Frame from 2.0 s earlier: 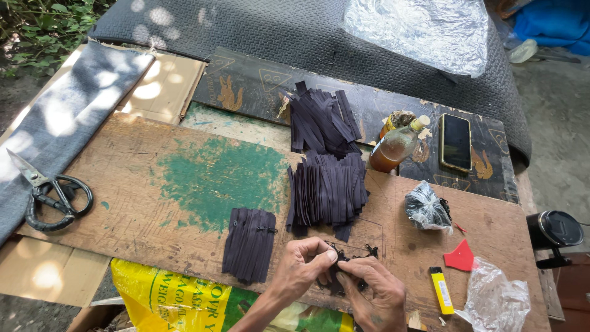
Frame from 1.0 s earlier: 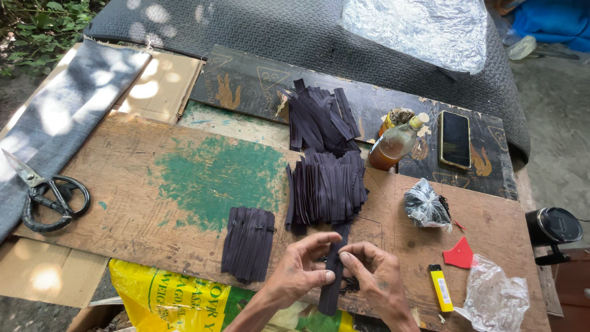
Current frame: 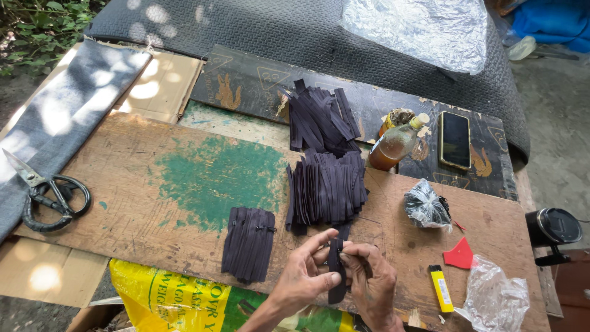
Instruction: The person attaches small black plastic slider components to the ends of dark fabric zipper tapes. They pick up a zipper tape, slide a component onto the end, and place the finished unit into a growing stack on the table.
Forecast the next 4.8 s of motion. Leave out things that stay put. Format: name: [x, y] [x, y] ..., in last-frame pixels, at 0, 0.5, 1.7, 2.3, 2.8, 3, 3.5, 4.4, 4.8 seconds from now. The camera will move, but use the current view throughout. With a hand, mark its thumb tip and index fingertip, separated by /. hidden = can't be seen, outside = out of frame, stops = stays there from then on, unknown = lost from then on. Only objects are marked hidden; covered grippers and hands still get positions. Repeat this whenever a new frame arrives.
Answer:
dark zipper tape: [336, 271] [324, 274] [332, 276] [261, 251] [267, 236] [257, 232] [248, 238] stops
small stack of zippers with sliders: [248, 243] [248, 243] [248, 243] [248, 243] [252, 233] [242, 234] [234, 237] stops
large stack of dark zipper tapes: [327, 190] [327, 190] [327, 190] [327, 190] [327, 190] [327, 190] [331, 192] [341, 195] [339, 195]
left hand: [338, 276]/[336, 232] [328, 240]/[336, 249] [328, 240]/[332, 244] [266, 217]/[265, 212] [275, 251]/[272, 233] [253, 251]/[263, 226] [300, 222]/[286, 199] [324, 224]/[318, 194] [318, 235]/[321, 223]
right hand: [345, 256]/[345, 250] [337, 261]/[337, 263] [331, 271]/[327, 276] [320, 282]/[316, 269] [324, 280]/[321, 270] [323, 280]/[320, 269] [339, 262]/[338, 251] [368, 206]/[371, 187] [354, 215]/[359, 192]

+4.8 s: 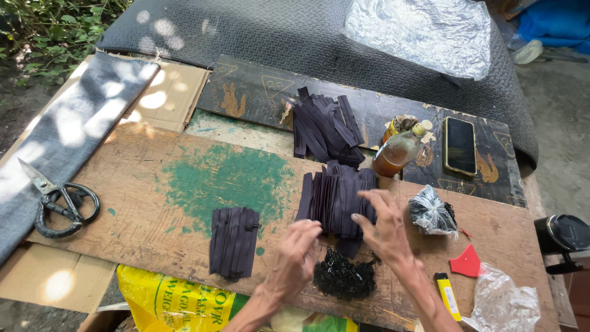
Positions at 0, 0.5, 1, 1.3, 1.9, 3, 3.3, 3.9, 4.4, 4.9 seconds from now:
dark zipper tape: hidden hidden hidden hidden [360, 200] [345, 270] [343, 271] [340, 276] [335, 273] [314, 260]
left hand: [317, 240]/[320, 228] [343, 272]/[346, 255] [335, 233]/[341, 210] [332, 242]/[344, 212] [343, 243]/[346, 217] [347, 248]/[344, 231] [346, 251]/[346, 243] [342, 247]/[340, 254] [341, 259]/[341, 256] [319, 241]/[322, 239]
right hand: [355, 219]/[360, 196] [348, 217]/[355, 177] [347, 219]/[353, 179] [350, 212]/[357, 180] [348, 206]/[356, 190] [355, 252]/[353, 245] [353, 254]/[351, 248] [352, 252]/[347, 250] [354, 243]/[346, 242] [369, 260]/[359, 252]

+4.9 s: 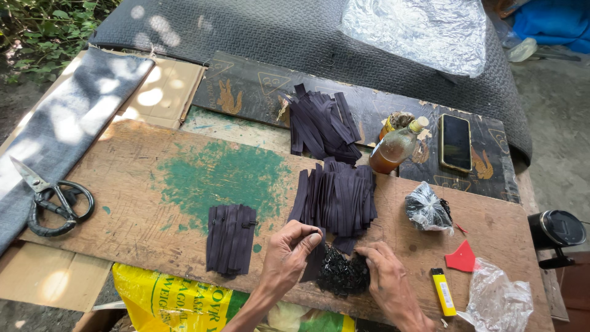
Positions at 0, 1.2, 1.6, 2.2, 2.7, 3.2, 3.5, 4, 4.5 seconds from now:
dark zipper tape: [314, 256] [316, 263] [317, 264] [315, 266] [318, 266] [322, 274] [325, 278] [325, 279] [327, 283]
small black zipper slider: hidden hidden hidden hidden [352, 243] [352, 249] [348, 253] [345, 254] [370, 247]
left hand: [319, 237]/[322, 236] [324, 242]/[326, 242] [324, 243]/[326, 243] [322, 244]/[325, 244] [325, 245]/[327, 245] [327, 250]/[330, 250] [333, 253]/[336, 253] [331, 256]/[334, 256] [336, 261]/[338, 259]
right hand: [368, 257]/[359, 250] [369, 264]/[368, 260] [358, 242]/[351, 233] [365, 229]/[362, 222] [357, 245]/[354, 239] [359, 255]/[358, 248] [356, 263]/[351, 255] [353, 268]/[347, 253] [375, 245]/[369, 240]

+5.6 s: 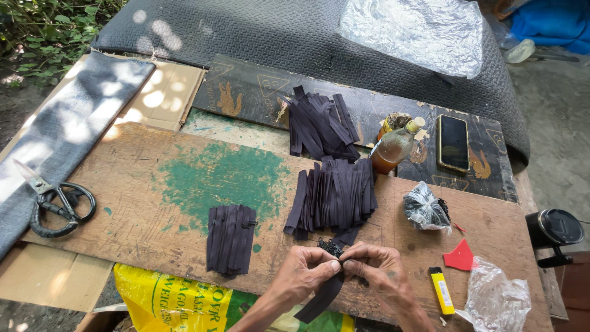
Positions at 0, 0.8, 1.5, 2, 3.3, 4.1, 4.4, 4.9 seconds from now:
dark zipper tape: [326, 292] [334, 271] [337, 276] [337, 281] [335, 290] stops
left hand: [337, 265]/[338, 269] [330, 253]/[332, 259] [335, 272]/[333, 275] [333, 276]/[328, 280] [335, 263]/[339, 265] stops
right hand: [347, 266]/[343, 259] [345, 260]/[343, 239] [347, 281]/[341, 247] [346, 284]/[337, 264] [348, 271]/[345, 258] [349, 272]/[344, 260] stops

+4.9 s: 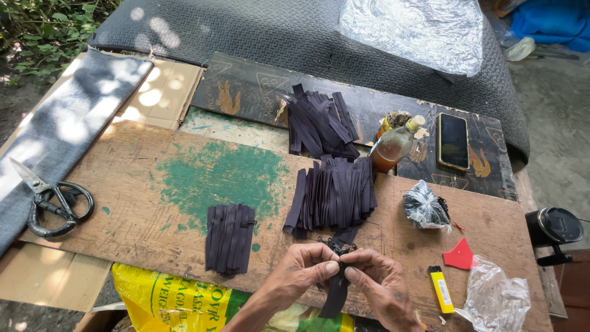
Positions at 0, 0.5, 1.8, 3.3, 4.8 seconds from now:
dark zipper tape: [336, 289] [335, 284] [338, 271] [320, 276] [258, 232]
left hand: [336, 264]/[338, 267] [339, 264]/[338, 267] [337, 255]/[339, 257] [317, 250]/[325, 245] [309, 255]/[311, 248]
right hand: [349, 273]/[343, 261] [347, 268]/[347, 263] [337, 279]/[352, 260] [336, 259]/[333, 258] [347, 227]/[350, 228]

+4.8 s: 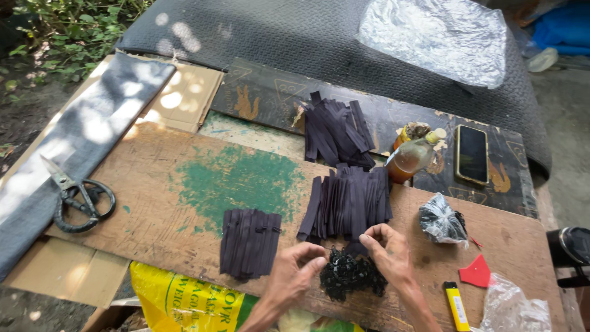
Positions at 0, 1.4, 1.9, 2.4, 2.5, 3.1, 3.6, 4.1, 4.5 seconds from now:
dark zipper tape: hidden hidden [359, 192] [362, 275] [359, 279] [355, 274] [350, 275] [336, 280] [311, 263]
left hand: [324, 262]/[326, 256] [366, 187]/[361, 163] [360, 195]/[359, 178] [370, 264]/[366, 223] [365, 268]/[364, 228] [359, 259]/[359, 257] [358, 269]/[354, 262] [344, 265]/[341, 263] [320, 245]/[317, 245]
right hand: [362, 236]/[365, 237] [468, 304]/[467, 285] [460, 296]/[459, 271] [382, 249]/[370, 240] [372, 255]/[363, 249] [366, 265]/[362, 261] [363, 256]/[357, 256] [357, 257]/[349, 254] [368, 256]/[364, 251]

